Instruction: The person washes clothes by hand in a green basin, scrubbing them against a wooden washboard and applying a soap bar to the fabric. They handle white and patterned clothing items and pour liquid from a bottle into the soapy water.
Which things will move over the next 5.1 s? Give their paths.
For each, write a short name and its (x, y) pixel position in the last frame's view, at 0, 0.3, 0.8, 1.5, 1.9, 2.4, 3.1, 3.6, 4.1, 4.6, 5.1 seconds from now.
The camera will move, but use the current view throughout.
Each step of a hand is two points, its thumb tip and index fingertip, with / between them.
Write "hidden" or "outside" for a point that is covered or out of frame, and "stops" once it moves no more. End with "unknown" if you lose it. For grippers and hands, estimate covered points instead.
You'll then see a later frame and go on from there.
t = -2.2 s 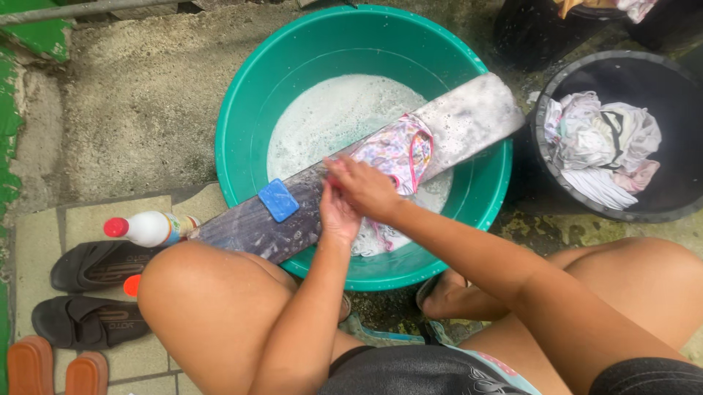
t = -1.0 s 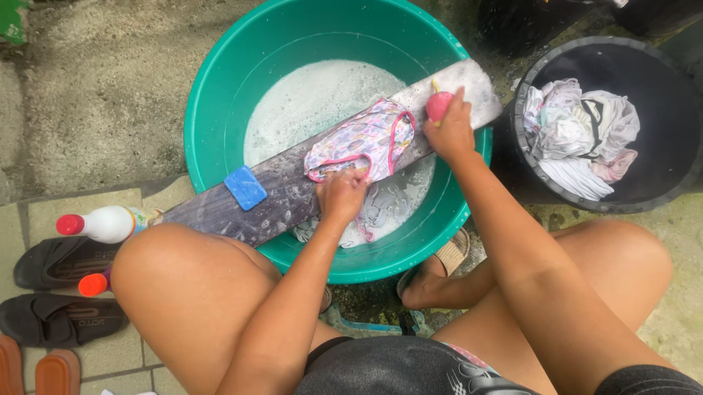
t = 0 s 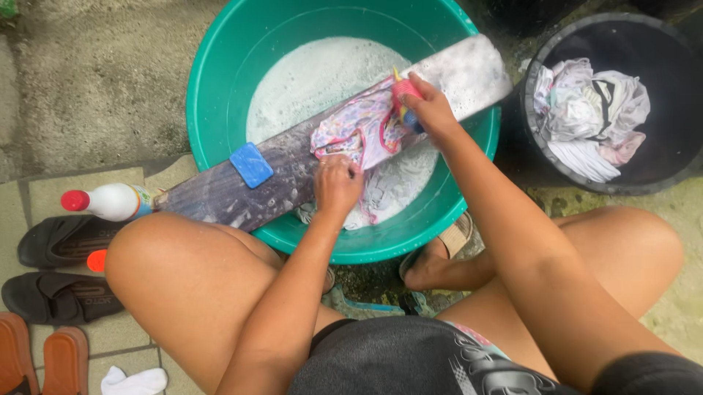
floral underwear with pink trim: (360, 129) (357, 127) (410, 164) (388, 147) (360, 145) (369, 147) (368, 140) (381, 144) (409, 112) (398, 140) (394, 155)
pink, yellow and blue scrubber: (408, 103) (397, 155) (461, 126) (335, 149) (375, 124) (445, 89) stops
left hand: (362, 173)/(355, 174) (369, 164)/(367, 163) (384, 156)/(391, 161) (329, 149)/(342, 146) (329, 151)/(343, 149) (319, 147)/(328, 144) (328, 139)/(332, 134) (333, 141)/(343, 135) (394, 101)/(411, 88) (384, 102)/(399, 114) (398, 128)/(405, 141)
right hand: (401, 108)/(402, 98) (399, 159)/(390, 146) (453, 143)/(430, 107) (354, 142)/(347, 124) (362, 150)/(352, 118) (422, 157)/(422, 154) (410, 176)/(416, 174) (351, 174)/(371, 185) (442, 95)/(430, 98) (398, 142)/(403, 117) (413, 110)/(407, 135)

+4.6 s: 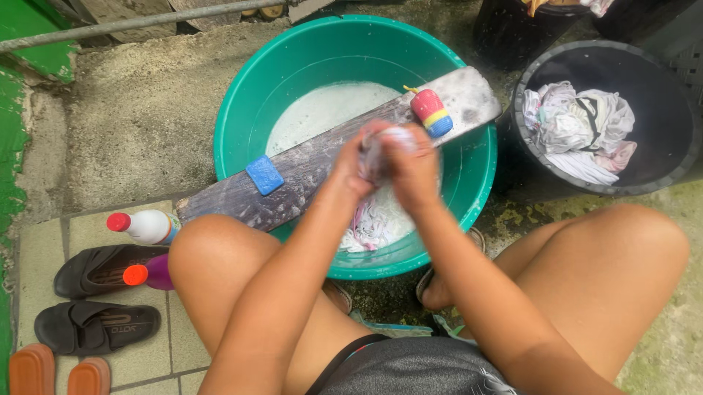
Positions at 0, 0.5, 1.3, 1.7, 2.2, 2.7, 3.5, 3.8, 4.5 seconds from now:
floral underwear with pink trim: (384, 150) (385, 167) (360, 153) (383, 158) (351, 182) (382, 160) (366, 150) (378, 141) (375, 177)
left hand: (371, 121)/(386, 131) (386, 142)/(393, 154) (379, 137)/(385, 157) (357, 113)/(378, 131) (363, 135)/(381, 157) (361, 122)/(369, 154) (393, 161)/(388, 167) (346, 121)/(362, 120) (351, 134)/(353, 161)
right hand: (383, 149)/(386, 130) (397, 127)/(396, 149) (357, 128)/(351, 136) (387, 148)/(387, 142) (363, 119)/(369, 133) (388, 120)/(383, 126) (367, 143)/(374, 145) (397, 138)/(395, 140) (399, 128)/(404, 152)

